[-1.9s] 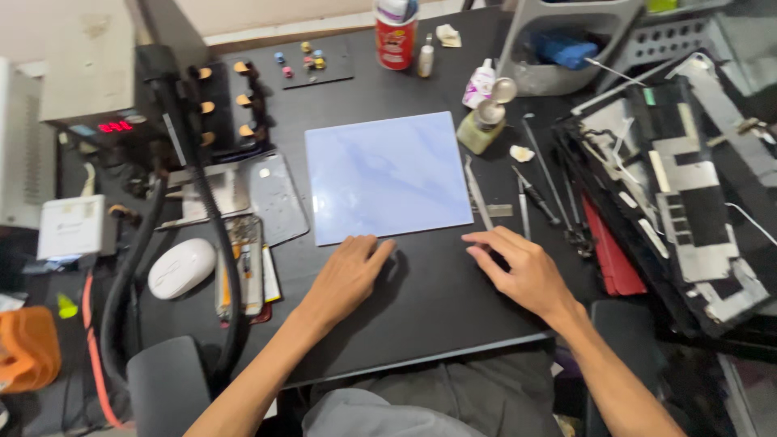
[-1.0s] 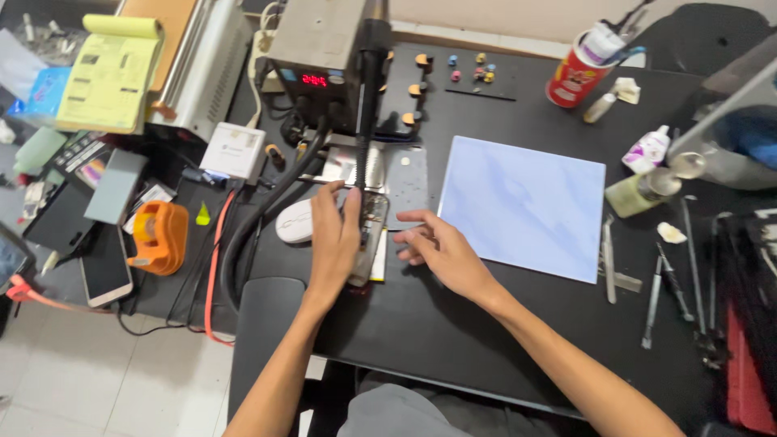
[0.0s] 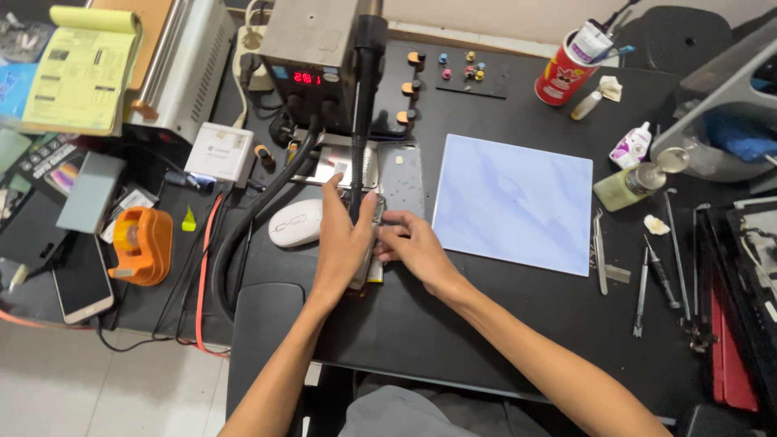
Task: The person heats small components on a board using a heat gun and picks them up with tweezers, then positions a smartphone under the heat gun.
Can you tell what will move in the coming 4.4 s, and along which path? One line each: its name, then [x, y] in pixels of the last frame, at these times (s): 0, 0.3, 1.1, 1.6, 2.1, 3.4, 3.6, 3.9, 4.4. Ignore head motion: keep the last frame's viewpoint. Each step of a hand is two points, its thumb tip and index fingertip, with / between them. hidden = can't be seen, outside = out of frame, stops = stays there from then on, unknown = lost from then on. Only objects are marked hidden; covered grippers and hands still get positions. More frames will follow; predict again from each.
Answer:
black smartphone screen assembly: [368, 239] [373, 241] [533, 263] [529, 280] [464, 232] [474, 230] [477, 233] [477, 238] [476, 240]
left hand: [370, 196]/[343, 173] [371, 207]/[346, 172] [475, 252]/[476, 223] [534, 282]/[536, 266] [474, 231]/[474, 211] [485, 238]/[483, 217] [489, 241]/[485, 219] stops
right hand: [380, 229]/[382, 217] [379, 233]/[387, 222] [561, 260]/[562, 249] [551, 310]/[546, 283] [525, 302]/[521, 289] [493, 317]/[501, 263] [496, 318]/[503, 265] [499, 320]/[505, 266] [545, 307]/[521, 263]

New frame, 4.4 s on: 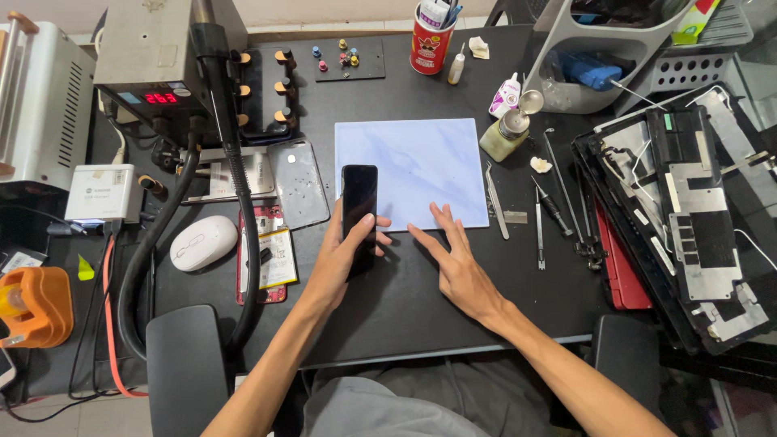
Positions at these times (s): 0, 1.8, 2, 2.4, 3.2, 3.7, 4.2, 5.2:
black smartphone screen assembly: [359, 216] [361, 219] [358, 221] [377, 220] [409, 209] [409, 204] [407, 203] hidden
flat metal pry tool with black handle: hidden outside [463, 177] [456, 212] [445, 268] stops
black heat gun with hose: [215, 73] [215, 73] [215, 73] [215, 73] [215, 73] [215, 73] [179, 51] [500, 157]
left hand: [370, 218]/[369, 197] [323, 197]/[392, 220] [320, 201]/[384, 210] [371, 232]/[375, 191] [352, 215]/[343, 191] [252, 162]/[214, 149] [188, 71]/[194, 89] [479, 192]/[453, 166]
right hand: [447, 263]/[411, 227] outside [471, 125]/[463, 122] [398, 268]/[398, 210] [423, 247]/[422, 187] [427, 236]/[416, 179] [427, 234]/[414, 178] [505, 184]/[533, 122]

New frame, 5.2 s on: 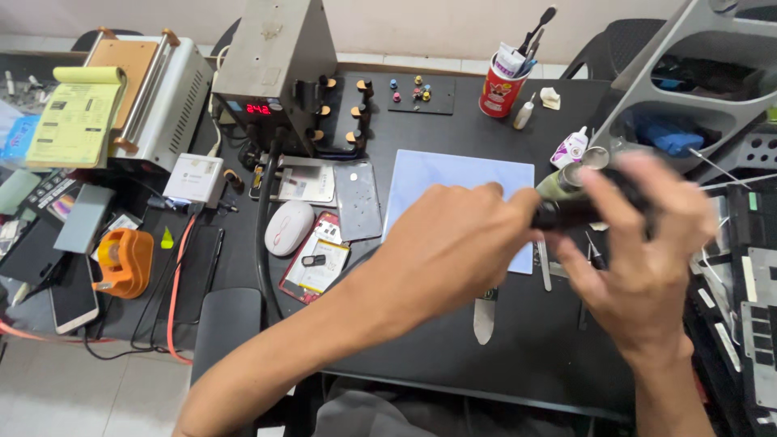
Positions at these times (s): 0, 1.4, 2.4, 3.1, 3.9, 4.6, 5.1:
black heat gun with hose: [559, 212] [493, 159] [451, 196] [410, 183] [429, 201] [491, 232] [522, 225]
left hand: [530, 241]/[510, 213] [491, 189]/[478, 121] [471, 204]/[466, 185] [430, 168]/[420, 156] [460, 194]/[438, 223] [496, 258]/[483, 187] [431, 232]/[434, 208]
right hand: [559, 239]/[595, 187] [484, 149]/[476, 125] [471, 281]/[499, 223] [516, 247]/[523, 219] [511, 248]/[514, 228] [478, 246]/[492, 206] [499, 220]/[506, 219]

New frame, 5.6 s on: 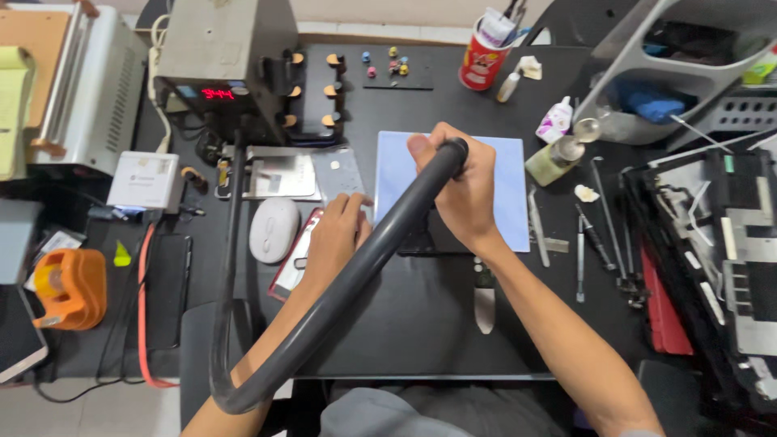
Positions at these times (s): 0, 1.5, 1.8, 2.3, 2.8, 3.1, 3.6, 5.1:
black heat gun with hose: [439, 180] [459, 169] [418, 181] [429, 185] [449, 177] [450, 180] [424, 181] [408, 196]
right hand: [415, 140]/[429, 174] [442, 123]/[445, 169] [390, 142]/[404, 186] [395, 151]/[417, 193] [427, 128]/[438, 171] [445, 123]/[452, 158] [402, 130]/[414, 174] [382, 168]/[368, 172]

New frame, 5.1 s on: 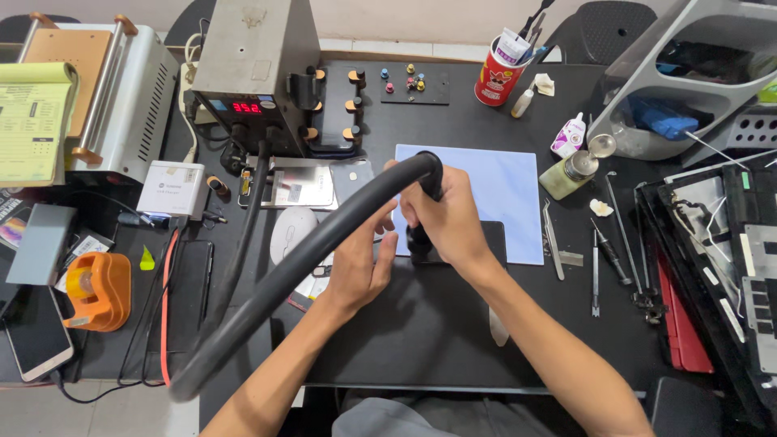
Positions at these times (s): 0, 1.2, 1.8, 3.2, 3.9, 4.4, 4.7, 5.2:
black heat gun with hose: [425, 204] [435, 198] [461, 193] [465, 177] [435, 167] [434, 188] [423, 201] [448, 212]
left hand: [393, 233]/[390, 201] [399, 237]/[398, 224] [411, 237]/[409, 220] [492, 191]/[479, 176] [460, 174]/[443, 167] [457, 199]/[443, 191] [447, 216]/[435, 209] [474, 227]/[462, 215]
right hand: [400, 176]/[387, 181] [400, 164]/[419, 198] [438, 151]/[451, 182] [557, 242]/[553, 244] [562, 240]/[558, 241] [562, 240]/[558, 241] [563, 239]/[558, 240] [558, 239]/[552, 243]

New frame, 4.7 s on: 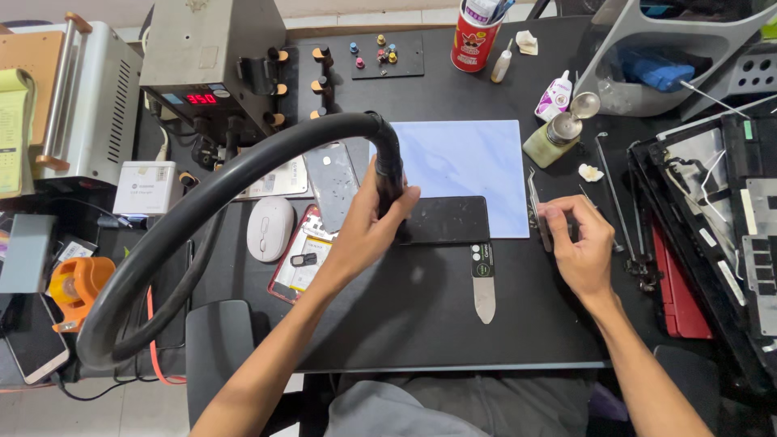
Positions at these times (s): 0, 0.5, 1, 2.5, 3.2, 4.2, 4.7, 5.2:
black heat gun with hose: [391, 180] [418, 189] [428, 195] [402, 173] [403, 174] [413, 177] stops
left hand: [417, 192]/[405, 186] [445, 201]/[433, 191] [455, 208]/[443, 202] [427, 178]/[413, 175] [429, 180]/[420, 175] [439, 192]/[424, 187] [442, 193]/[431, 190] [442, 193]/[430, 190]
right hand: [548, 206]/[545, 208] [544, 207]/[540, 212] [539, 208]/[535, 213] [531, 211]/[529, 217] stops

